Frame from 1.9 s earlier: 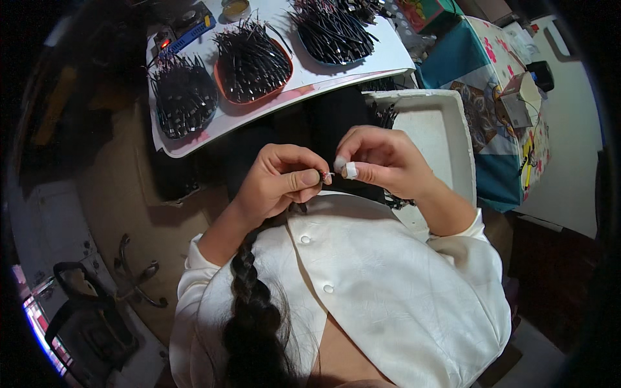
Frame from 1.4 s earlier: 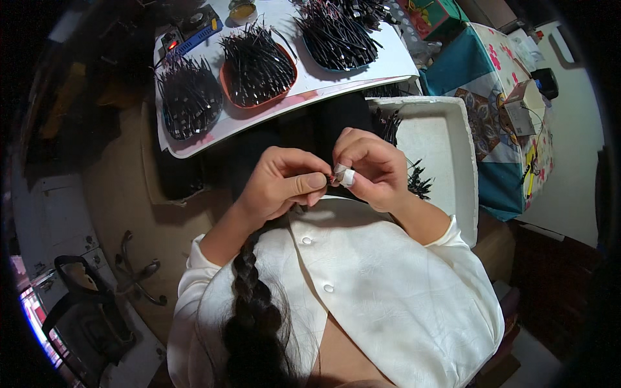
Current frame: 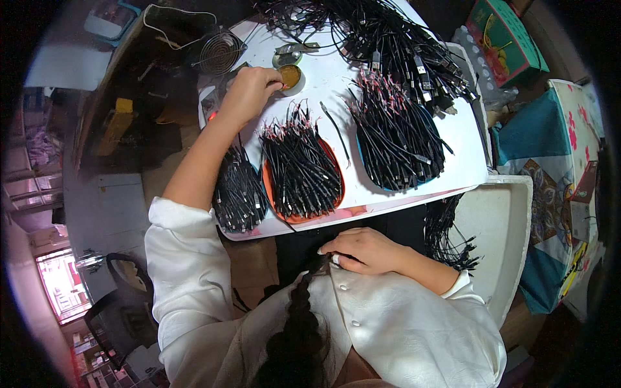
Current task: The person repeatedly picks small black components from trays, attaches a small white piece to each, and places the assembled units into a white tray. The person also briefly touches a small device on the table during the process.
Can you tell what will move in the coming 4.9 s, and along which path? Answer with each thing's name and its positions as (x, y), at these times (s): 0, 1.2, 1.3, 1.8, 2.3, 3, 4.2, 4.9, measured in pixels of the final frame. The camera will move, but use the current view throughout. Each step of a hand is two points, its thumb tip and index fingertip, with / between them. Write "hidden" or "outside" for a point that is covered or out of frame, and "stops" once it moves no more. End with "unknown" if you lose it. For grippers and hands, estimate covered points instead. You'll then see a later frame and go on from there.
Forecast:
black multi-head USB cable assembly: (243, 147) (243, 144) (241, 144) (213, 154) (218, 150) (220, 144) (481, 249) (470, 236)
left hand: (281, 86)/(280, 80) (282, 83)/(282, 77) (277, 83)/(277, 78) (217, 96)/(215, 94) (226, 92)/(220, 91) (224, 86)/(220, 87) (341, 277)/(349, 268) (254, 115)/(257, 107)
right hand: (340, 260)/(325, 251) (343, 252)/(329, 243) (343, 250)/(330, 242) (342, 249)/(332, 241) (341, 248)/(333, 240) (344, 250)/(336, 241) (480, 250)/(474, 256) (470, 222)/(473, 233)

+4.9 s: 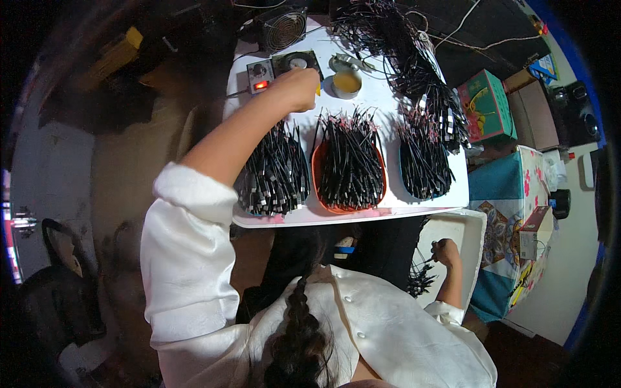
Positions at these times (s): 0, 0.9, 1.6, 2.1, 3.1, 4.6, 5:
short black connector cable: hidden hidden (298, 105) (300, 130) (317, 230) (384, 256) (387, 257)
short black connector cable: hidden hidden hidden hidden (366, 148) (390, 253) (393, 256)
left hand: (303, 101)/(305, 96) (302, 104)/(299, 96) (307, 76)/(293, 71) (294, 110)/(294, 110) (316, 199)/(328, 200) (387, 249)/(394, 245) (385, 261)/(390, 250)
right hand: (433, 244)/(436, 253) (446, 201)/(449, 209) (447, 219)/(449, 222) (435, 225)/(438, 223) (371, 141)/(379, 139) (403, 245)/(402, 234) (413, 255)/(407, 245)

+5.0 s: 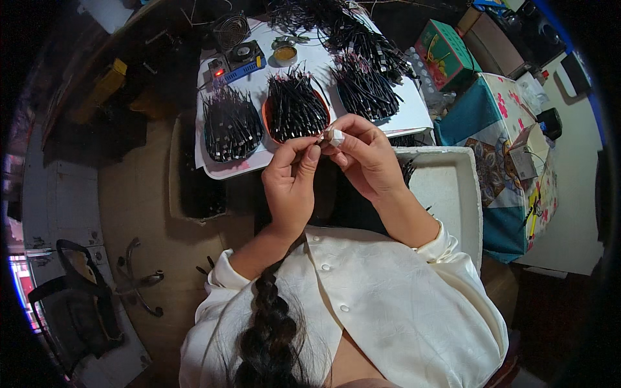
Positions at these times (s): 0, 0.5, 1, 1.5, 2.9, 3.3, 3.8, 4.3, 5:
short black connector cable: (317, 147) (317, 156) (323, 160) (339, 172) (343, 150) (344, 166) (349, 168) (349, 175) (354, 176)
short black connector cable: (322, 145) (320, 155) (326, 159) (341, 169) (344, 151) (345, 166) (350, 168) (350, 175) (355, 176)
short black connector cable: hidden hidden hidden hidden (344, 156) (348, 152) (354, 154) (355, 158) (360, 162)
left hand: (315, 150)/(319, 142) (306, 154)/(325, 153) (314, 160)/(331, 170) (336, 178)/(340, 169) (338, 129)/(349, 127) (344, 144)/(354, 143) (348, 147)/(360, 150) (350, 153)/(361, 159) (355, 161)/(365, 168)
right hand: (338, 136)/(333, 133) (334, 149)/(324, 140) (337, 152)/(332, 148) (349, 160)/(340, 157) (353, 176)/(359, 173) (364, 143)/(362, 134) (368, 145)/(365, 139) (371, 142)/(370, 132) (373, 149)/(365, 150)

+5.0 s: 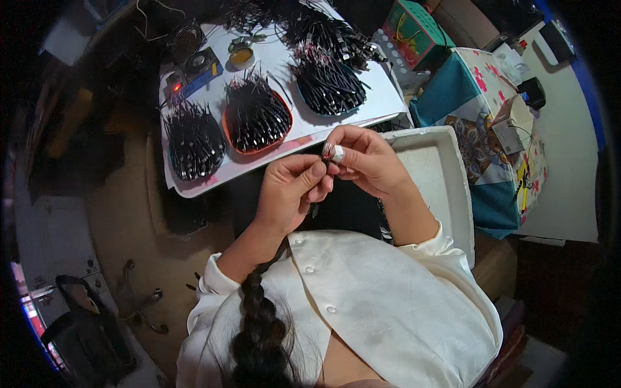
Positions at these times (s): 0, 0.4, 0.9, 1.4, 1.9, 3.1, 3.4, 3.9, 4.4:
short black connector cable: (319, 181) (309, 158) (286, 161) (311, 107) (315, 123) (318, 176) (319, 180) (313, 188) (325, 186)
short black connector cable: (320, 181) (310, 158) (287, 161) (313, 108) (316, 124) hidden hidden hidden hidden
short black connector cable: (324, 166) (311, 157) (288, 161) (314, 108) (317, 124) hidden hidden hidden hidden
long black USB cable: hidden hidden (341, 23) (329, 164) (305, 171) (320, 171) (320, 175) (316, 179) (328, 183)
left hand: (318, 165)/(331, 171) (313, 149)/(323, 148) (282, 140)/(296, 141) (313, 74)/(322, 78) (325, 86)/(334, 92) (318, 161)/(327, 155) (322, 166)/(329, 155) (315, 167)/(326, 160) (324, 184)/(334, 186)
right hand: (335, 150)/(328, 152) (333, 79)/(331, 80) (340, 27)/(347, 33) (335, 213)/(342, 207) (314, 225)/(315, 212) (339, 155)/(342, 147) (337, 159)/(338, 153) (338, 158)/(330, 152) (339, 169)/(327, 164)

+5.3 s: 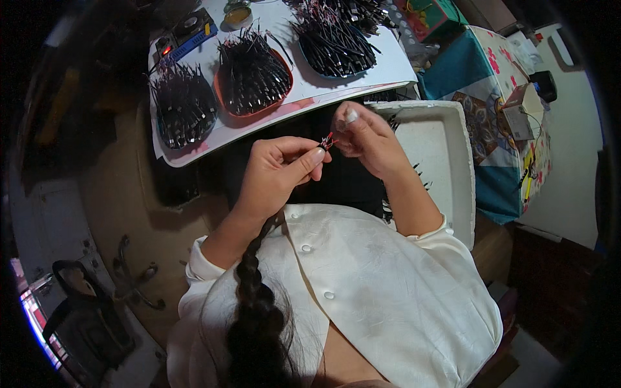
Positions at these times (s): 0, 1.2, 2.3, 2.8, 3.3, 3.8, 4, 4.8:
short black connector cable: (320, 150) (286, 173) (330, 209) (325, 219) (317, 222) (323, 219) (329, 213) (321, 213)
long black USB cable: (324, 146) (326, 166) (333, 208) (327, 217) (316, 236) (325, 217) (333, 214) (324, 214)
left hand: (320, 153)/(327, 155) (317, 177)/(318, 172) (327, 211)/(333, 211) (322, 221)/(328, 219) (311, 220)/(320, 215) (320, 219)/(327, 215) (322, 213)/(328, 209) (313, 215)/(320, 212)
right hand: (347, 116)/(338, 124) (334, 164)/(336, 171) (350, 206)/(346, 204) (350, 213)/(342, 202) (345, 170)/(341, 153) (339, 215)/(342, 207) (342, 214)/(338, 215) (335, 216)/(332, 208)

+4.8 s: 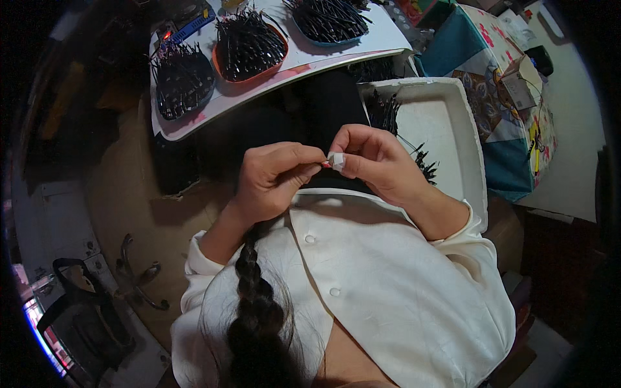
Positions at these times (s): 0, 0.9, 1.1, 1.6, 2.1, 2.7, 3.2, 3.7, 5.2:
short black connector cable: (321, 165) (315, 162) (311, 149) (301, 102) (262, 40) hidden hidden hidden hidden
long black USB cable: (324, 164) (318, 157) (317, 141) (304, 100) (262, 42) (202, 64) (196, 65) (195, 66) (179, 86)
left hand: (312, 167)/(319, 163) (310, 153)/(321, 151) (302, 132)/(319, 128) (295, 104)/(305, 95) (257, 42)/(260, 41) (232, 4)/(233, 2) (229, 7)/(231, 7) (227, 7)/(230, 6) (180, 22)/(177, 21)
right hand: (336, 162)/(332, 156) (348, 142)/(343, 129) (333, 135)/(333, 122) (318, 102)/(316, 82) (299, 54)/(288, 32) (299, 93)/(281, 73) (299, 95)/(283, 79) (300, 97)/(287, 83) (303, 112)/(291, 103)

